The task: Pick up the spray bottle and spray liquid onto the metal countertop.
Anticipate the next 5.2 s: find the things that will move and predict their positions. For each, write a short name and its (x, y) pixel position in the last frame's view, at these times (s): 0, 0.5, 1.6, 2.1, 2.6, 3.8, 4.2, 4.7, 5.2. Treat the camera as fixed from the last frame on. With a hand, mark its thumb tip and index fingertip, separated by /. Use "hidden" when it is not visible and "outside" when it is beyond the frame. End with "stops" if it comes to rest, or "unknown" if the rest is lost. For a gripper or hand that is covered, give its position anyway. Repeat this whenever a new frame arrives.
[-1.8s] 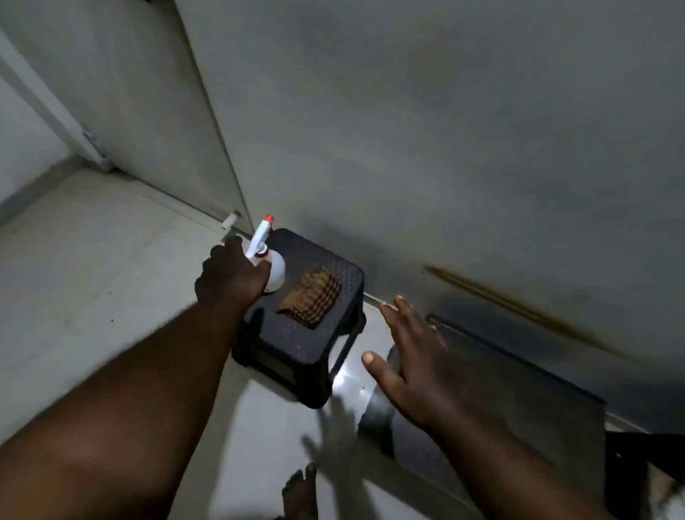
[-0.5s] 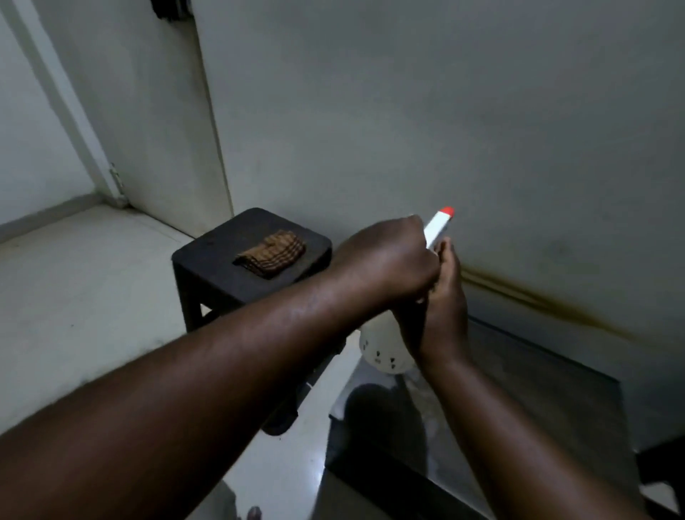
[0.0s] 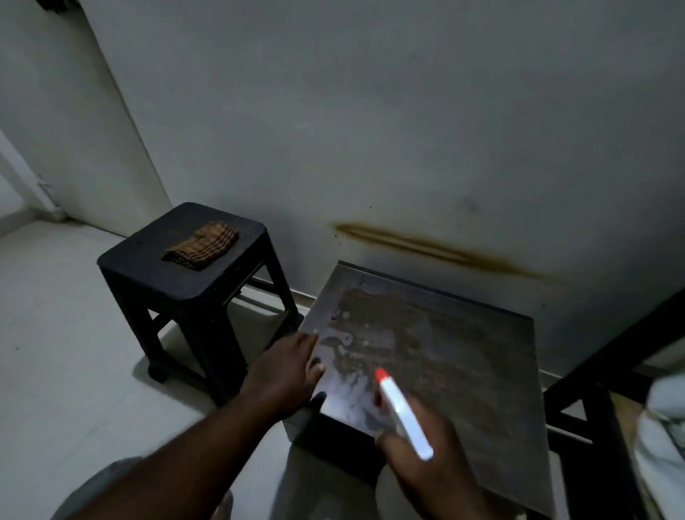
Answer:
white spray bottle with red nozzle: (408, 463) (428, 499) (513, 462) (576, 507) outside outside outside outside outside
left hand: (327, 362)/(318, 327) (318, 396)/(298, 350) (329, 392)/(305, 344) stops
right hand: (377, 441)/(363, 397) (403, 505)/(379, 466) (491, 418)/(490, 416) (553, 448)/(549, 441) outside/(557, 515) outside outside (549, 519)/(543, 497) outside/(538, 510)

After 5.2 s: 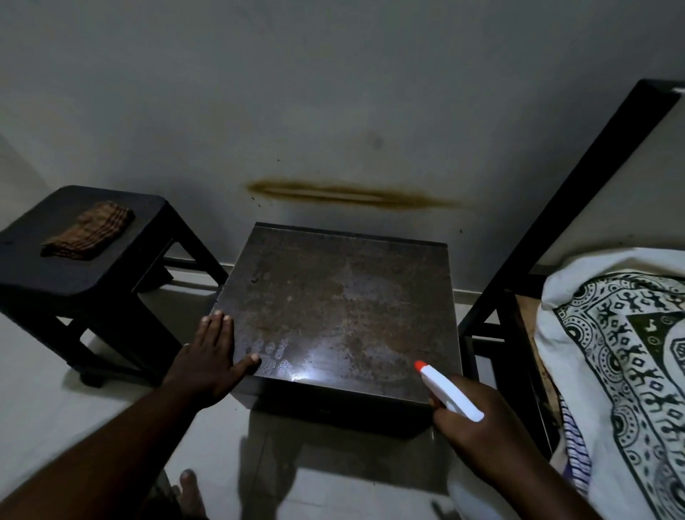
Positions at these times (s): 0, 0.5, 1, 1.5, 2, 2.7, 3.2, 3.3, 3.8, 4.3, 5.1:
white spray bottle with red nozzle: (461, 440) (474, 432) (469, 430) (467, 434) (470, 433) (392, 428) (422, 398) (427, 403) (467, 422) (374, 427) (183, 292)
left hand: (256, 353)/(225, 315) (257, 353)/(224, 314) (256, 353)/(225, 314) (256, 353)/(225, 314) (255, 354)/(225, 315) (255, 353)/(222, 316) (255, 352)/(224, 314) (255, 352)/(224, 314) (255, 352)/(224, 314) (253, 352)/(223, 315) (165, 331)/(169, 274)
right hand: (439, 416)/(439, 407) (449, 403)/(447, 394) (449, 409)/(434, 350) (444, 414)/(427, 364) (444, 409)/(430, 358) (374, 417)/(342, 366) (396, 372)/(380, 337) (405, 381)/(387, 335) (442, 401)/(431, 362) (352, 424)/(322, 379) (115, 274)/(149, 186)

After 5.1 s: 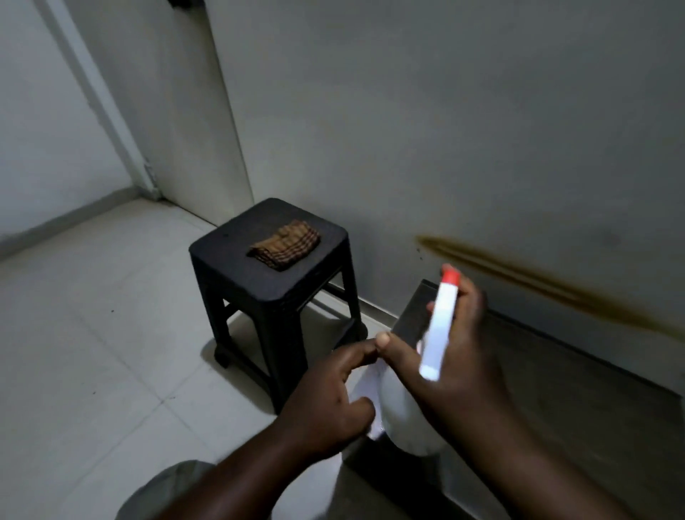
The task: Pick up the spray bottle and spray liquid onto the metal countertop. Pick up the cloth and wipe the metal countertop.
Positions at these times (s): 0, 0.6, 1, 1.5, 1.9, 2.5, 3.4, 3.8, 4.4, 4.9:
white spray bottle with red nozzle: (422, 381) (239, 207) (236, 201) (237, 203) (244, 215) stops
brown checkered cloth: (286, 244) (286, 244) (276, 239) (284, 241) (280, 256) (482, 430) outside (644, 481) (659, 490) (622, 487)
left hand: (371, 401)/(390, 340) (241, 204)/(232, 189) (239, 191)/(231, 183) (229, 199)/(213, 193) (254, 259)/(306, 264) (482, 362)/(527, 381) (426, 410)/(397, 361) stops
right hand: (373, 342)/(434, 263) (231, 214)/(276, 151) (268, 239)/(278, 238) (277, 249)/(283, 248) (289, 257)/(293, 258) (468, 404)/(482, 369) outside/(580, 509) (645, 476)/(656, 443) (670, 489)/(680, 452) (621, 481)/(617, 439)

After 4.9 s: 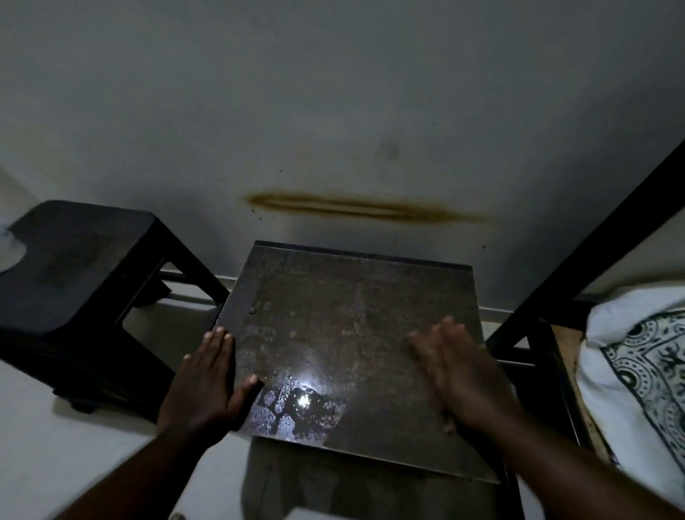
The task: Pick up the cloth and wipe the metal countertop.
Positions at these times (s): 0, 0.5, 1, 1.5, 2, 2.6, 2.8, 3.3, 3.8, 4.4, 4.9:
brown checkered cloth: (430, 359) (376, 373) (361, 358) (352, 316) (318, 278) (313, 275) (354, 266) (265, 263) (247, 261) (344, 259) (387, 274)
right hand: (422, 356)/(418, 323) (380, 381)/(369, 345) (367, 370)/(360, 330) (357, 326)/(354, 292) (320, 289)/(324, 260) (315, 285)/(321, 255) (353, 271)/(362, 247) (271, 271)/(267, 242) (254, 270)/(253, 244) (346, 267)/(351, 242) (387, 285)/(394, 258)

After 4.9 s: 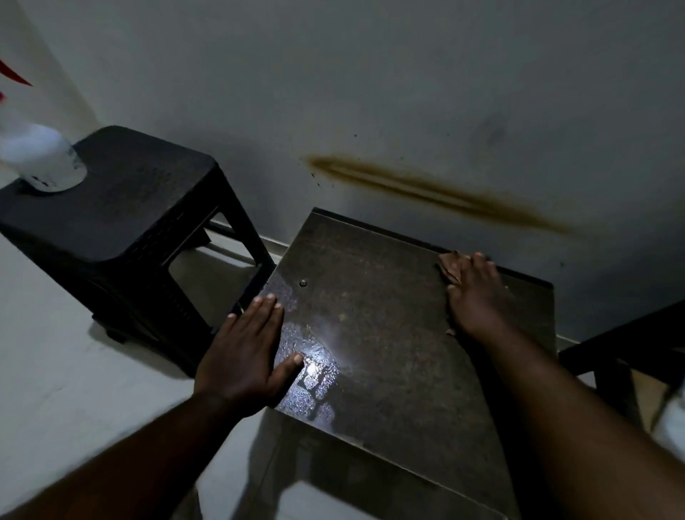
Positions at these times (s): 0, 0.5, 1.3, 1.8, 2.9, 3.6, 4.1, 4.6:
brown checkered cloth: (453, 272) (477, 322) (352, 377) (271, 280) (242, 354) (396, 439) (227, 357) (500, 478)
left hand: (300, 352)/(280, 301) (301, 351)/(279, 304) (320, 252)/(331, 221) (324, 242)/(340, 217) (326, 242)/(341, 215) (278, 306)/(290, 276) (284, 306)/(297, 271) (309, 319)/(313, 287)
right hand: (452, 285)/(464, 257) (478, 339)/(486, 301) (348, 416)/(361, 370) (269, 299)/(278, 259) (243, 388)/(250, 335) (392, 470)/(408, 412) (233, 388)/(235, 341) outside/(506, 456)

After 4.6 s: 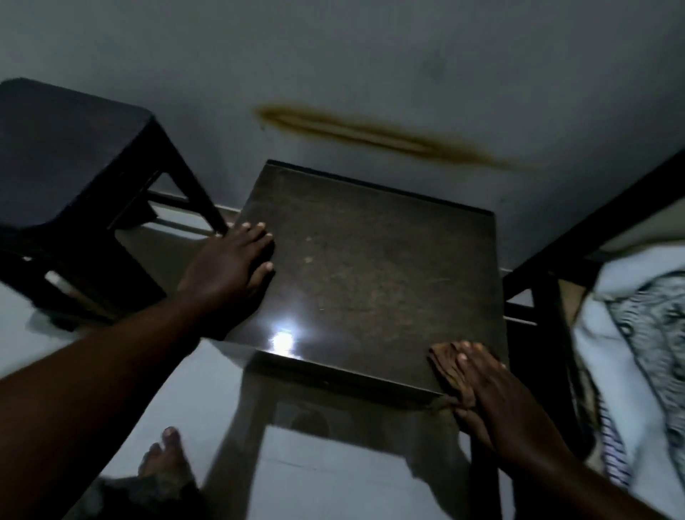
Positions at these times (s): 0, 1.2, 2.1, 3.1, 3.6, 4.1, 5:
brown checkered cloth: (452, 372) (468, 310) (340, 188) (445, 210) (250, 181) (215, 224) (228, 204)
left hand: (268, 265)/(268, 235) (309, 277)/(299, 239) (306, 275)/(298, 233) (306, 275)/(297, 236) (304, 282)/(294, 245) (289, 361)/(283, 316) (288, 360)/(284, 326)
right hand: (450, 412)/(455, 354) (481, 301)/(476, 284) (346, 178)/(351, 178) (452, 201)/(461, 204) (252, 167)/(260, 154) (210, 211)/(220, 209) (221, 190)/(238, 192)

